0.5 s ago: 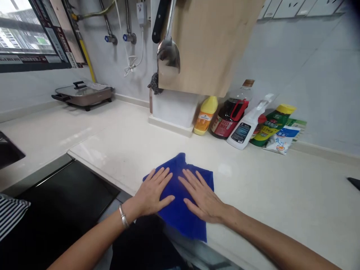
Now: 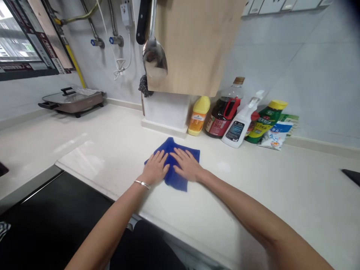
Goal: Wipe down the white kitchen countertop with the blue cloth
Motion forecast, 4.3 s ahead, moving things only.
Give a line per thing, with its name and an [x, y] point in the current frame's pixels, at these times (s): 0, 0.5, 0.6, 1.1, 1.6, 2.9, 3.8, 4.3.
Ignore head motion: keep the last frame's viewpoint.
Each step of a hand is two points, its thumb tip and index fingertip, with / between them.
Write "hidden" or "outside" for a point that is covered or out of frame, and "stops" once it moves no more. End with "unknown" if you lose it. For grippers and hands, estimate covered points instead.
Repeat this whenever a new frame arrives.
blue cloth: [173, 162] [189, 206] [198, 219] outside [234, 248] [132, 200] [130, 203] [88, 178]
left hand: [169, 166]/[167, 155] [182, 210]/[184, 193] [192, 228]/[194, 207] outside [206, 251]/[217, 246] [109, 213]/[115, 194] [111, 223]/[116, 204] [81, 199]/[73, 192]
right hand: [174, 168]/[171, 155] [198, 215]/[188, 192] [211, 235]/[200, 208] outside outside/[246, 244] [140, 222]/[127, 198] [143, 216]/[121, 198] [89, 192]/[80, 173]

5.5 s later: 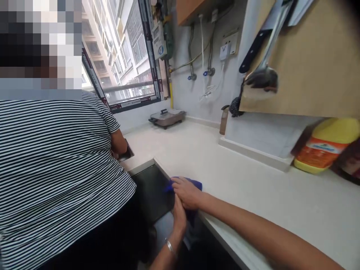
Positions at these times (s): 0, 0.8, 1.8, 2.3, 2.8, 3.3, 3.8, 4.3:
blue cloth: [186, 186] [268, 173] outside [233, 163] [201, 155] [238, 193] outside outside
right hand: [179, 200]/[175, 196] [287, 186]/[276, 171] [357, 229]/[353, 211] [220, 160]/[224, 153] [192, 155]/[191, 150] [225, 202]/[214, 185] outside [337, 185]/outside

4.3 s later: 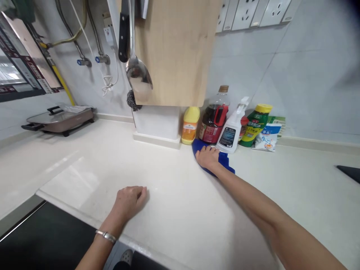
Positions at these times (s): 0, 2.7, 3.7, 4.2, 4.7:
blue cloth: [211, 157] outside [154, 164] [173, 193] [208, 189]
right hand: [199, 152]/[206, 149] [320, 254]/[323, 234] [144, 169]/[148, 160] [168, 206]/[163, 188] [194, 189]/[191, 174]

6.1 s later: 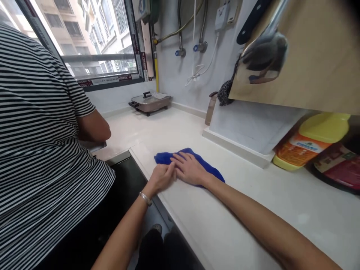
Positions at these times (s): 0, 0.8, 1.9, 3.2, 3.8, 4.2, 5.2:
blue cloth: [190, 165] [284, 208] [197, 172] [187, 143] [179, 136] [189, 159] [171, 155]
left hand: [175, 162]/[175, 180] [175, 164]/[173, 181] [168, 161]/[171, 166] [207, 148]/[201, 140] [196, 138]/[192, 133] [208, 171]/[205, 158] [184, 164]/[185, 156]
right hand: [176, 169]/[171, 159] [261, 200]/[250, 181] [183, 179]/[177, 167] [228, 243]/[223, 246] unknown

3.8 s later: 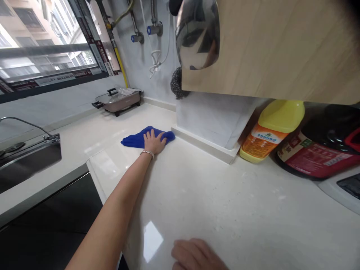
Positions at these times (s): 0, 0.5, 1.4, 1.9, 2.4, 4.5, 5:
blue cloth: [148, 138] [155, 165] [135, 164] [103, 152] [115, 166] [118, 131] [112, 142]
left hand: [166, 139]/[163, 133] [175, 177]/[173, 161] [150, 172]/[152, 161] [121, 152]/[120, 147] [135, 171]/[133, 159] [129, 146]/[133, 134] unknown

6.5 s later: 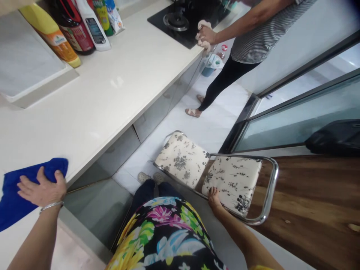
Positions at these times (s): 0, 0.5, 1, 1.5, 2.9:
blue cloth: [31, 189] [25, 190] [19, 195] [22, 200] [88, 151]
floral folding chair with metal frame: [208, 171] [209, 174] [192, 170] [144, 160] hidden
left hand: [62, 172]/[40, 168] [62, 172]/[41, 169] [59, 174]/[41, 171] [63, 178]/[43, 173] [101, 215]/[73, 227]
right hand: [208, 198]/[207, 191] [209, 202]/[207, 196] [186, 180]/[183, 178] [125, 114]/[121, 109] [106, 141]/[90, 133]

